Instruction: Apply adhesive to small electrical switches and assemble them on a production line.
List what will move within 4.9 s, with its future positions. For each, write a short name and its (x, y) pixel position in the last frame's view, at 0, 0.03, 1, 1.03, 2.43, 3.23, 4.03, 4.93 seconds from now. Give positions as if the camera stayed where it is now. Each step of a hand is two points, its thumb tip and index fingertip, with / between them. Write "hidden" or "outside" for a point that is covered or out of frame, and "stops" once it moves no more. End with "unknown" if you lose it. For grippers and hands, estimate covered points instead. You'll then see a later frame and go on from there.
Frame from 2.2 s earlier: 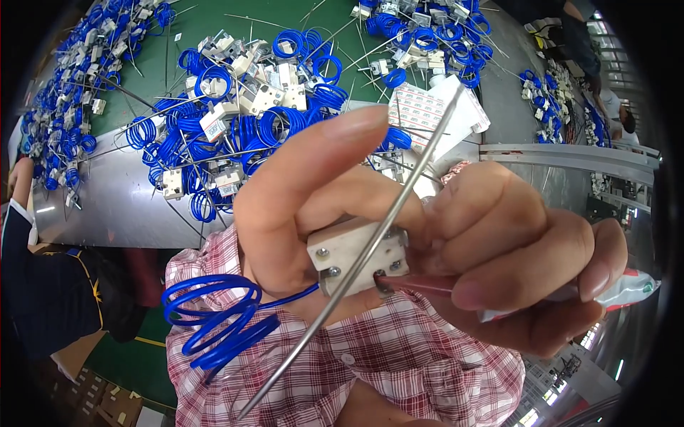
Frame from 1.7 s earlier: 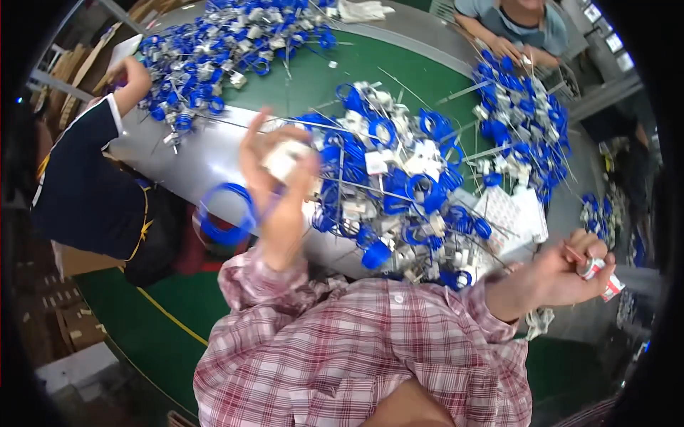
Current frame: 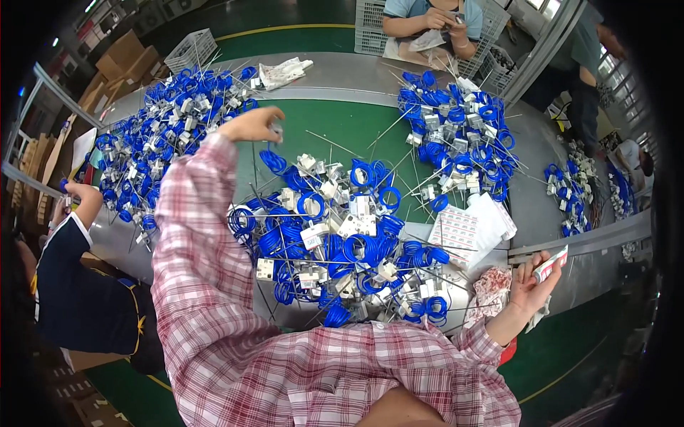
red and white adhesive tube: (549, 266) (550, 264) (561, 307) (559, 319) (507, 375) (491, 392) (496, 386) (510, 349)
white switch with blue coil and probe: (275, 130) (266, 124) (254, 275) (283, 279) (411, 331) (411, 335) (415, 334) (417, 328)
left hand: (277, 137)/(282, 119) (270, 132)/(274, 112) (197, 278)/(248, 250) (213, 280)/(279, 253) (339, 301)/(432, 303) (364, 284)/(430, 314) (389, 269)/(435, 318) (394, 266)/(435, 313)
right hand: (558, 259)/(545, 254) (557, 258)/(544, 252) (576, 296)/(583, 277) (575, 308)/(585, 284) (525, 384)/(543, 349) (510, 395)/(561, 362) (510, 415)/(526, 376) (528, 358)/(565, 298)

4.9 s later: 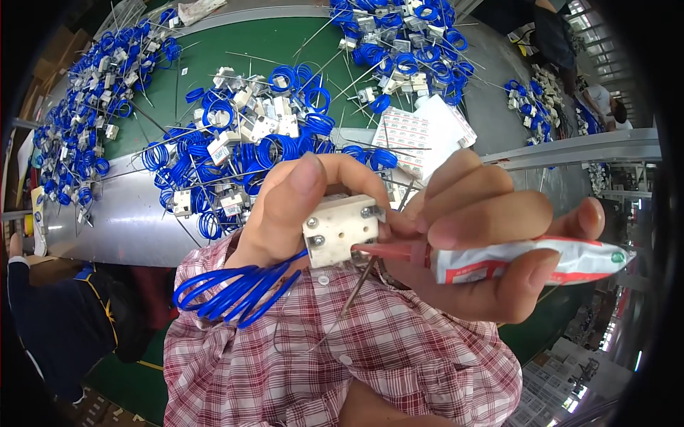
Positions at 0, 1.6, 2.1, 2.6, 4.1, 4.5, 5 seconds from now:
red and white adhesive tube: (513, 259) (510, 192) (501, 191) (504, 205) (498, 191) (506, 195) (516, 217)
white switch with blue coil and probe: hidden hidden hidden hidden (212, 53) (106, 65) (82, 137)
left hand: (275, 123)/(374, 211) (49, 147)/(42, 150) unknown
right hand: (547, 276)/(598, 157) (523, 178)/(519, 171) (510, 177)/(506, 171) (513, 193)/(509, 187) (501, 173)/(498, 170) (512, 178)/(510, 174) (526, 202)/(523, 196)

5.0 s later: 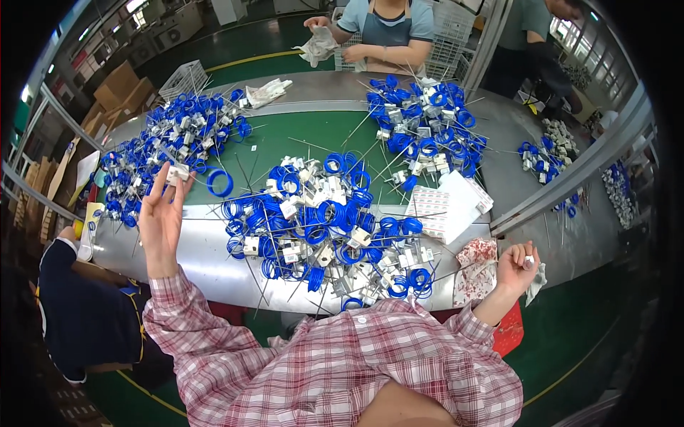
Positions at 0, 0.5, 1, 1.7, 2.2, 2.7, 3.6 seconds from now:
red and white adhesive tube: (529, 262) (529, 250) (519, 208) (488, 221) (485, 234) (482, 232) (477, 284)
white switch with blue coil and probe: (178, 174) (199, 169) (254, 175) (360, 223) (367, 223) (369, 224) (372, 236)
left hand: (162, 189)/(171, 164) (202, 185)/(191, 150) (261, 215)/(258, 150) (282, 186)/(386, 207) (301, 163)/(393, 216) (309, 159)/(400, 214) (328, 145)/(396, 229)
right hand: (536, 245)/(532, 241) (533, 233)/(530, 232) (524, 191)/(518, 191) (527, 219)/(534, 154) (521, 239)/(541, 167) (517, 234)/(537, 164) (500, 273)/(559, 193)

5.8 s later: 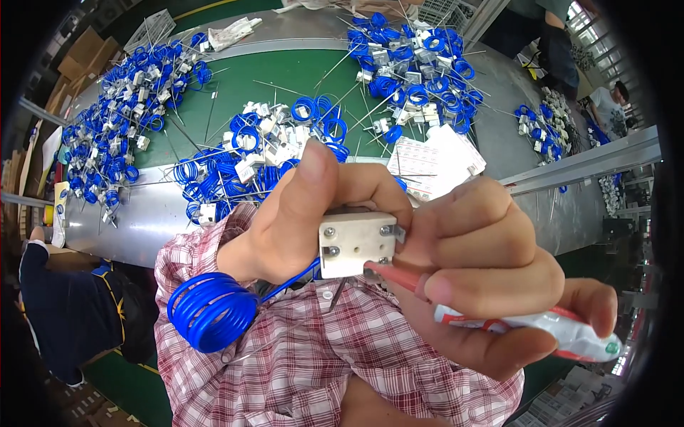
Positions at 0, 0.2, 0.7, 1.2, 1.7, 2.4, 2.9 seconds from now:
red and white adhesive tube: (513, 322) (509, 333) (569, 139) (569, 216) (514, 215) (520, 228) (522, 229)
white switch with blue coil and probe: (357, 244) (356, 233) (123, 145) hidden hidden hidden hidden
white switch with blue coil and probe: hidden hidden hidden hidden hidden (230, 90) (268, 108)
left hand: (309, 116)/(397, 235) (301, 108)/(397, 214) (88, 134)/(127, 127) (79, 112)/(82, 115) (252, 100)/(260, 91) (237, 89)/(235, 81) (265, 116)/(275, 103)
right hand: (530, 361)/(624, 242) (508, 372)/(626, 279) (580, 117)/(573, 88) (576, 198)/(571, 190) (525, 201)/(517, 188) (531, 215)/(526, 205) (531, 214)/(526, 207)

